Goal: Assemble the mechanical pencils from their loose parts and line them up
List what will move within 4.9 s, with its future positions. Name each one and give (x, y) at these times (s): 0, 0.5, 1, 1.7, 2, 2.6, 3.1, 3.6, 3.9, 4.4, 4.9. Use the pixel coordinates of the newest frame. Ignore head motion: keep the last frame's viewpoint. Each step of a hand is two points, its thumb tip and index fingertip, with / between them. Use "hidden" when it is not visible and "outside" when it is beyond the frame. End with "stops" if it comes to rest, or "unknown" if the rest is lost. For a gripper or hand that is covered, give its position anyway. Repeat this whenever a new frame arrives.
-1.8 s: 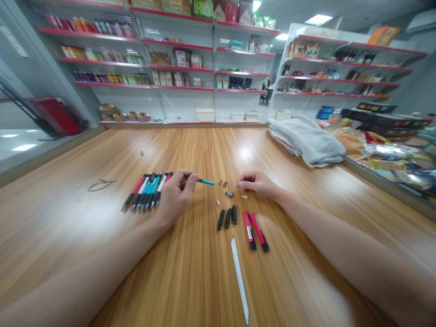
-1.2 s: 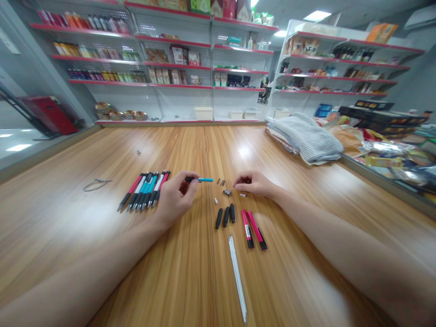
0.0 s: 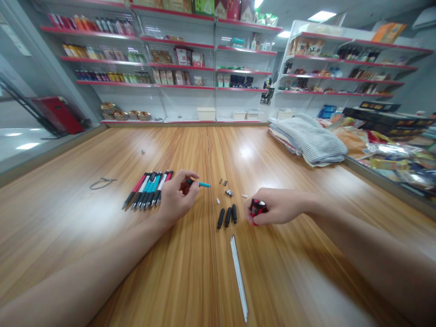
teal pen barrel: (200, 184) (202, 184) (205, 187) (203, 172) (212, 179) (212, 182) stops
pink pen barrel with white label: (255, 210) (263, 216) (266, 243) stops
pink pen barrel with black clip: (261, 208) (256, 226) (255, 242) stops
thin white refill: (238, 277) (238, 277) (238, 277) (238, 277) (238, 277) (238, 277) (235, 282) (230, 288) (217, 210) (236, 173) (245, 170)
left hand: (198, 185)/(197, 179) (200, 185)/(200, 182) (203, 185)/(205, 185) (202, 181)/(202, 183) (208, 185)/(209, 186) (209, 186)/(211, 185) (209, 187)/(212, 186) stops
right hand: (260, 218)/(255, 223) (266, 218)/(259, 221) (272, 238)/(256, 235) (244, 190)/(240, 183) (236, 179)/(236, 177) (236, 193)/(235, 192) (241, 263)/(235, 265) (239, 260)/(238, 262) (233, 205)/(230, 207) (245, 175)/(241, 174) (241, 176)/(238, 173)

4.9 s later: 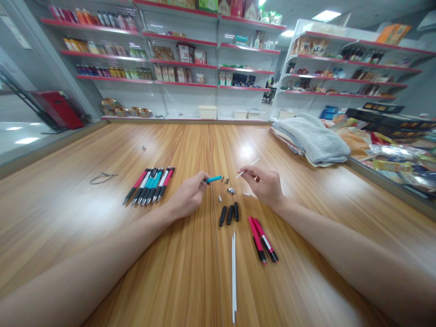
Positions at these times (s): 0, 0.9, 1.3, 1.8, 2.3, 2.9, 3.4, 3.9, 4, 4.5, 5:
teal pen barrel: (213, 180) (205, 178) (201, 178) (194, 169) (197, 171) (196, 173) (197, 173) (203, 176) (205, 179) (204, 183) (195, 185)
thin white refill: (248, 168) (239, 186) (235, 191) (234, 192) (233, 192) stops
left hand: (209, 185)/(211, 186) (213, 186)/(216, 183) (215, 189)/(218, 182) (207, 178)/(210, 173) (210, 182)/(216, 178) (208, 179)/(220, 181) (213, 185)/(219, 181) (215, 187)/(221, 183) (217, 189)/(222, 185) (217, 193)/(223, 187) (216, 193)/(219, 189)
right hand: (244, 175)/(241, 172) (239, 189)/(233, 187) (235, 195)/(230, 193) stops

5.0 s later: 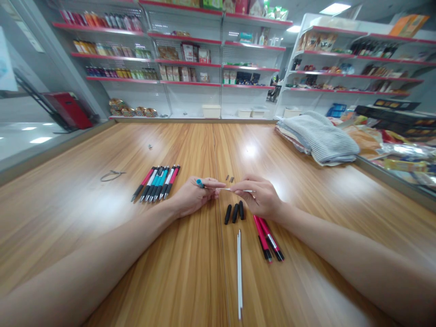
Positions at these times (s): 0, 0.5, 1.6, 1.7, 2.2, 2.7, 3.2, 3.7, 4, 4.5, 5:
teal pen barrel: (200, 183) (198, 182) (200, 179) (202, 180) (217, 195) (218, 196) (222, 196) (223, 196) (222, 199) (221, 186) hidden
thin white refill: (235, 190) (241, 188) (242, 195) (246, 194) (245, 207) (244, 206) (241, 202) (240, 204) (244, 200) (255, 189) (246, 194)
left hand: (220, 191)/(224, 187) (220, 190)/(222, 185) (221, 190)/(227, 185) (214, 193)/(223, 189) (211, 196)/(211, 204) (209, 197)/(210, 204) (218, 201)/(223, 204) (219, 200)/(224, 202) (226, 201)/(228, 202) (224, 190)/(226, 192) (230, 197)/(234, 194)
right hand: (238, 193)/(232, 191) (242, 190)/(237, 190) (237, 193)/(231, 188) (238, 192)/(233, 187) (235, 202)/(230, 194) (234, 202)/(231, 195) (234, 199)/(229, 192) (234, 200)/(227, 191) (237, 202)/(229, 193) (257, 192)/(245, 191) (245, 198)/(234, 197)

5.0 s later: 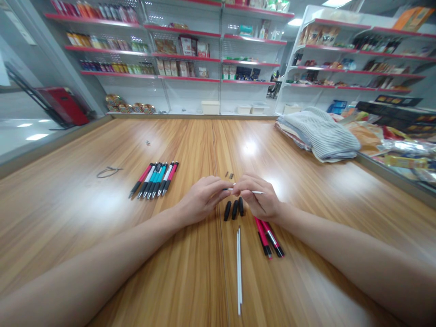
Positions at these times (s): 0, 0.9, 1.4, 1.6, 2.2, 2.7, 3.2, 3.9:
thin white refill: (246, 191) (233, 185) (232, 185) (230, 186) (229, 186) (231, 181) (229, 181) (228, 183)
left hand: (229, 194)/(233, 191) (226, 189)/(230, 187) (225, 190)/(230, 186) (225, 191)/(229, 188) (224, 191)/(230, 186) (224, 187)/(225, 188) (222, 187)/(223, 190) (222, 188)/(220, 192)
right hand: (244, 195)/(234, 194) (238, 185)/(238, 190) (238, 186)/(239, 191) (238, 188)/(237, 191) (237, 189)/(234, 188) (245, 174)/(241, 177) (241, 177)/(235, 176) (244, 179)/(239, 180)

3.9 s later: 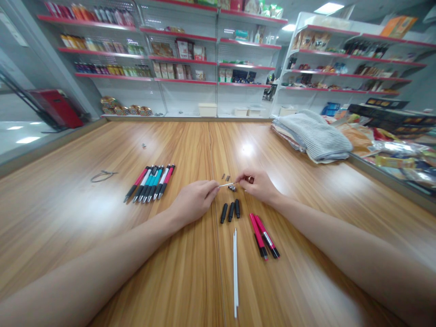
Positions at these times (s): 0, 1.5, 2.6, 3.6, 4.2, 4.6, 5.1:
thin white refill: (225, 185) (223, 184) hidden hidden (218, 192) stops
small metal spring: (234, 183) (232, 182) hidden hidden (222, 191) stops
left hand: (219, 190)/(217, 195) (218, 189)/(217, 192) (221, 195)/(223, 187) (222, 198)/(229, 193) (209, 198)/(211, 195) (211, 199)/(212, 197) (209, 201)/(207, 204)
right hand: (241, 181)/(236, 182) (239, 179)/(237, 182) (229, 191)/(224, 190) (230, 189)/(230, 180) (254, 164)/(253, 168) (254, 178)/(254, 178) (245, 199)/(239, 199)

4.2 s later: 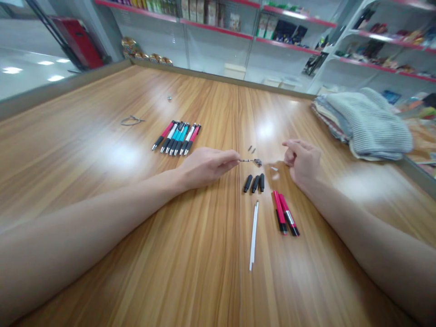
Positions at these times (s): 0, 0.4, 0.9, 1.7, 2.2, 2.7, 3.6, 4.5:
thin white refill: (245, 161) (244, 163) (242, 164) (237, 165) stops
black pen grip: (262, 183) (262, 183) (262, 183) (262, 183) (265, 183) (265, 184) (265, 169) (259, 168)
left hand: (235, 164)/(236, 163) (236, 166)/(235, 166) (233, 167)/(229, 171) (229, 168)/(228, 173) (229, 168)/(229, 173) (229, 169)/(228, 174) (230, 171)/(228, 174) (237, 173)/(241, 167)
right hand: (289, 141)/(287, 145) (286, 155)/(285, 155) (270, 175)/(264, 174) (270, 176)/(262, 175) (272, 180)/(262, 176) (271, 183)/(262, 179) (271, 173)/(269, 171) (264, 174)/(262, 168)

